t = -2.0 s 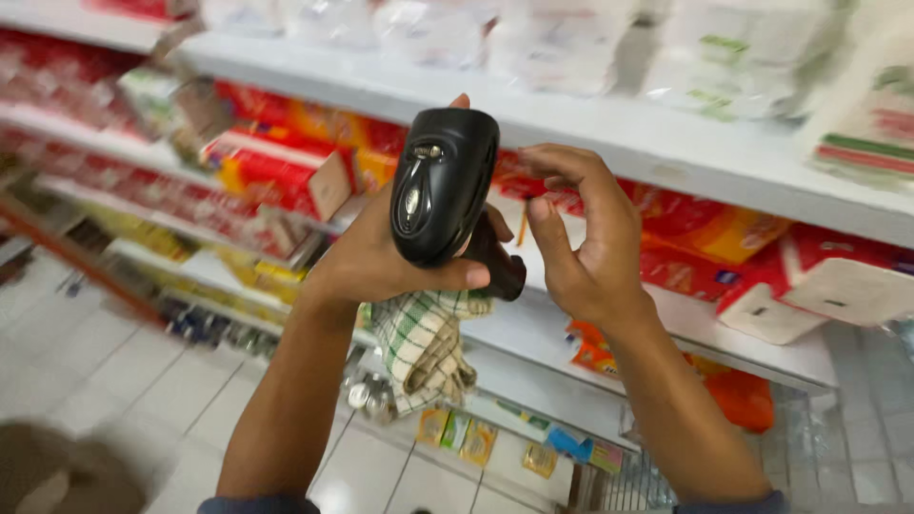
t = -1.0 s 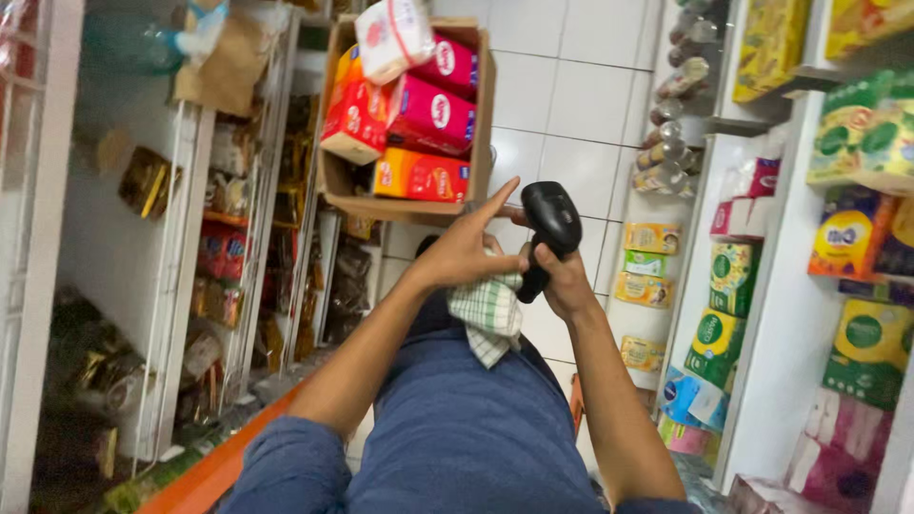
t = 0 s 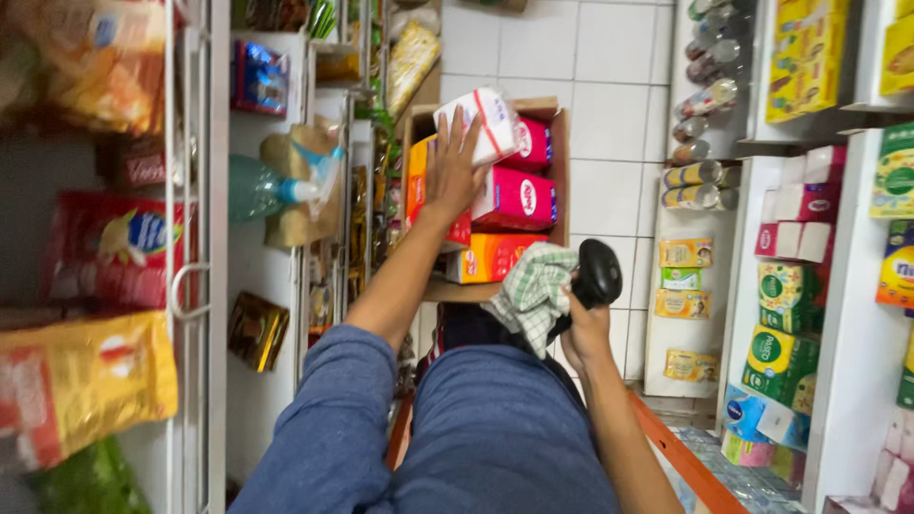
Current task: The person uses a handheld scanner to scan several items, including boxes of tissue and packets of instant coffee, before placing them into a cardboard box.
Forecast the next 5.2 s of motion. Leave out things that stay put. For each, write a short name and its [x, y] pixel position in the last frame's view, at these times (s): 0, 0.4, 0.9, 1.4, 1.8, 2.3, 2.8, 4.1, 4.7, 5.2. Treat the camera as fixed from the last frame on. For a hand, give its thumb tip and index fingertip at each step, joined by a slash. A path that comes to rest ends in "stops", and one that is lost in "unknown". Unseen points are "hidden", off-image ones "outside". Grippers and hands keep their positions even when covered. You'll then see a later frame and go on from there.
black handheld barcode scanner: [596, 276] [643, 258] [665, 244] [602, 270] [602, 291] [645, 303] [780, 405] hidden hidden hidden
green and white checked cloth: [533, 293] [573, 258] [595, 249] [547, 279] [542, 263] stops
white Selection cotton pack with red stripe: [478, 126] [496, 140] [537, 242] [463, 216] [520, 220] [580, 254] [767, 332] hidden hidden hidden
left hand: [487, 169]/[478, 114] [482, 170]/[476, 146] [533, 263]/[531, 234] [454, 236]/[438, 201] [511, 251]/[488, 206] [571, 285]/[565, 238] [715, 334]/[756, 323] unknown
right hand: [563, 290]/[574, 273] [595, 265]/[619, 251] [613, 249]/[628, 250] [561, 281]/[566, 284] [570, 310]/[569, 297] [611, 321]/[614, 310] [772, 399]/[824, 375] unknown

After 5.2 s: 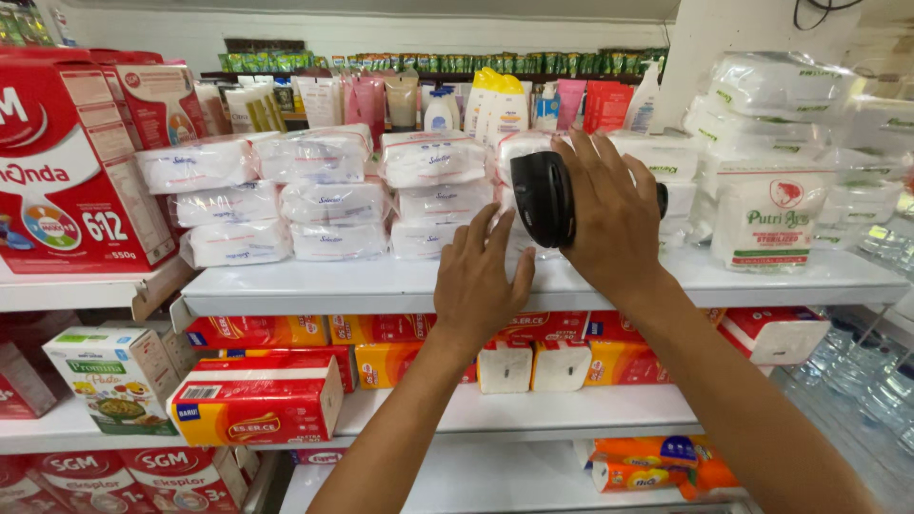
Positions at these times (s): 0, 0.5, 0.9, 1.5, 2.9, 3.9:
black handheld barcode scanner: [546, 197] [456, 505] outside outside outside outside
left hand: [529, 253]/[507, 211] [439, 449]/[427, 413] outside outside outside outside
right hand: [549, 197]/[560, 141] [440, 448]/[429, 423] outside outside outside outside

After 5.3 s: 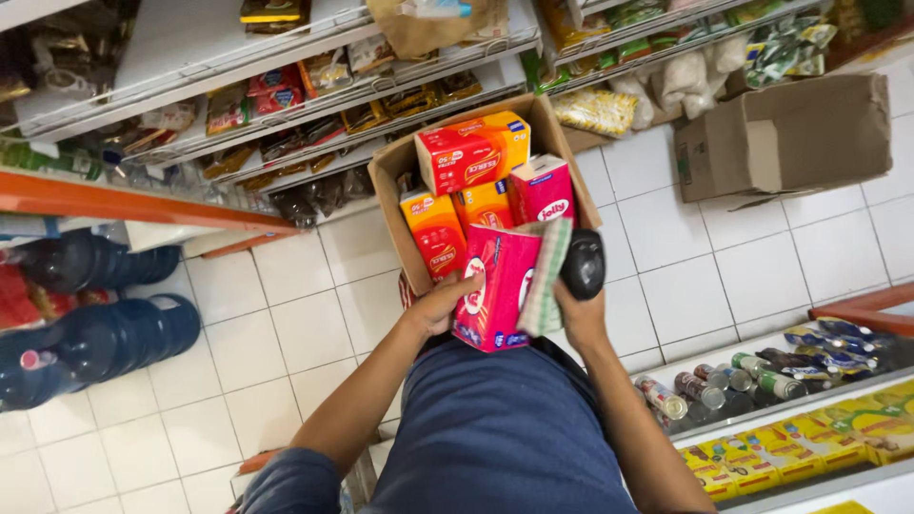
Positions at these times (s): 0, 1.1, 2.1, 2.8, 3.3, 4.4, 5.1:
black handheld barcode scanner: [581, 264] [561, 263] [497, 215] [382, 209] [460, 254] outside outside
green and white checked cloth: [544, 276] [499, 205] stops
pink Jolly tissue pack: [497, 286] [474, 247] [432, 209] [359, 143] [375, 184] outside outside
left hand: [479, 277]/[494, 270] [449, 233]/[451, 225] [412, 208]/[413, 185] [359, 171]/[364, 161] [373, 228]/[371, 156] outside/[590, 495] outside
right hand: [548, 283]/[556, 260] [522, 278]/[535, 248] [460, 228]/[474, 207] [346, 219]/[361, 220] [430, 244]/[452, 236] outside outside

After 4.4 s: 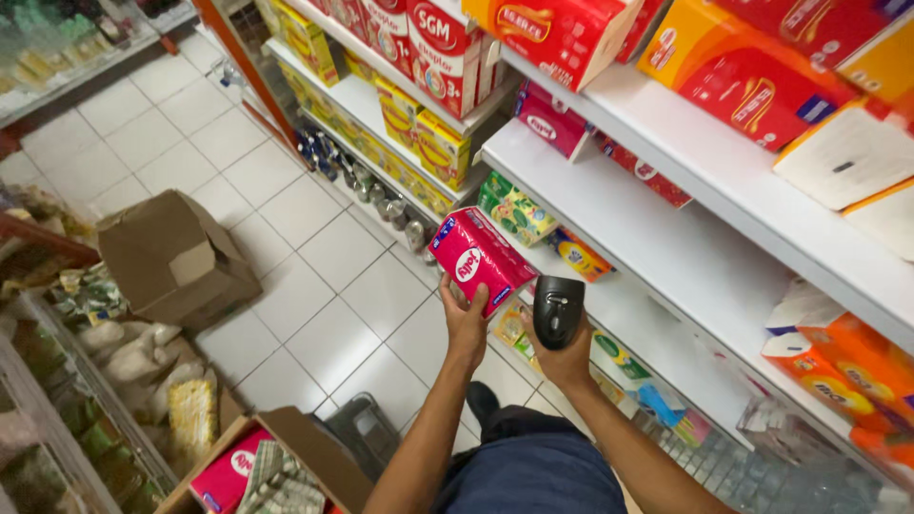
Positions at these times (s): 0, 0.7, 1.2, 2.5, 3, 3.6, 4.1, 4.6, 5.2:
black handheld barcode scanner: [557, 311] [562, 206] [557, 196] [374, 412] [348, 403] [307, 344] [293, 302] [280, 284] [276, 328]
green and white checked cloth: [278, 485] [278, 485] [278, 485] [278, 485] [299, 425] [278, 405] [289, 351] [265, 327] [276, 361]
pink Jolly tissue pack: [481, 261] [551, 134] [556, 120] hidden hidden hidden hidden hidden hidden
pink Jolly tissue pack: [233, 470] [233, 470] [233, 470] [233, 470] [233, 470] [233, 470] [279, 395] [286, 398] [283, 404]
left hand: [483, 285]/[456, 267] [543, 172]/[504, 155] [541, 170]/[525, 150] [359, 435]/[338, 430] [341, 430]/[338, 427] [309, 383]/[316, 375] [298, 377]/[295, 409] [299, 390]/[295, 413] [295, 422]/[291, 403]
right hand: [524, 318]/[539, 308] [539, 215]/[573, 176] [541, 211]/[581, 164] [379, 440]/[386, 428] [353, 431]/[359, 419] [329, 362]/[317, 356] [306, 320]/[299, 321] [298, 314]/[287, 309] [297, 347]/[286, 347]

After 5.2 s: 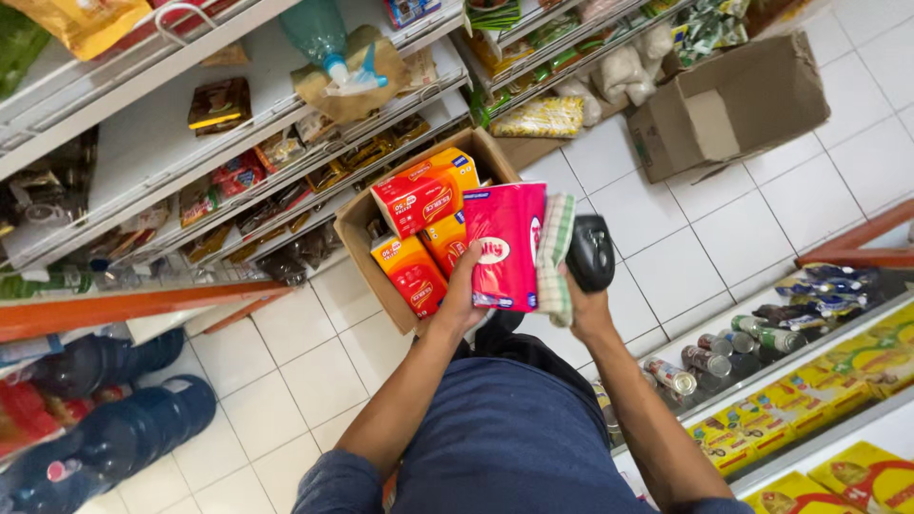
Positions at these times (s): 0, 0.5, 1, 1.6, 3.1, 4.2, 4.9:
black handheld barcode scanner: [590, 253] [518, 273] [382, 312] [453, 302] [575, 452] outside outside
green and white checked cloth: [554, 257] [484, 266] [387, 274] [436, 291] [441, 250] stops
pink Jolly tissue pack: [504, 246] [450, 257] [382, 228] [369, 287] [551, 358] outside outside
left hand: [479, 244]/[500, 235] [438, 258]/[450, 234] [347, 235]/[392, 235] [332, 273]/[383, 256] [532, 350]/[555, 352] outside outside
right hand: [559, 270]/[562, 252] [480, 278]/[500, 254] [369, 309]/[385, 271] [417, 303]/[433, 294] [538, 434]/[549, 430] outside outside

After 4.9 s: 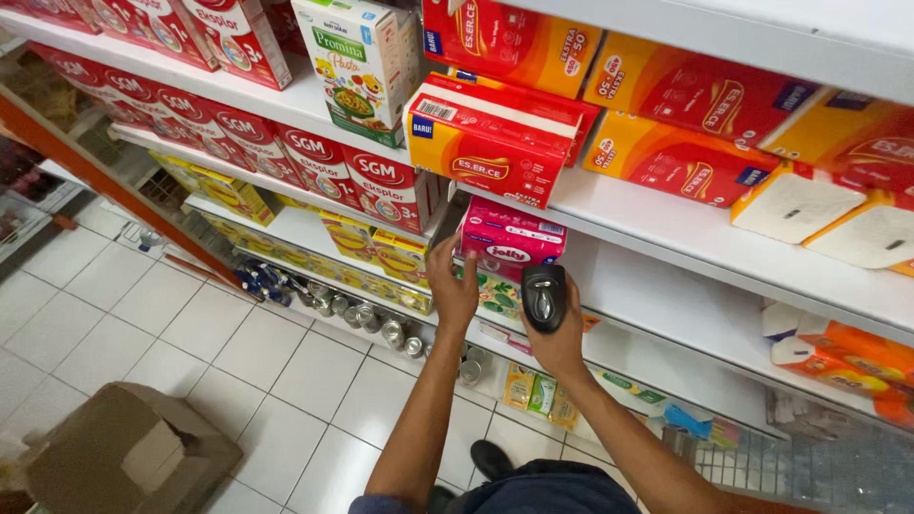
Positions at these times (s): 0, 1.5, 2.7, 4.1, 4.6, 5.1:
black handheld barcode scanner: [543, 297] outside outside outside outside outside
left hand: [473, 253]/[460, 233] outside outside outside outside outside
right hand: [521, 306]/[555, 272] outside outside outside outside outside

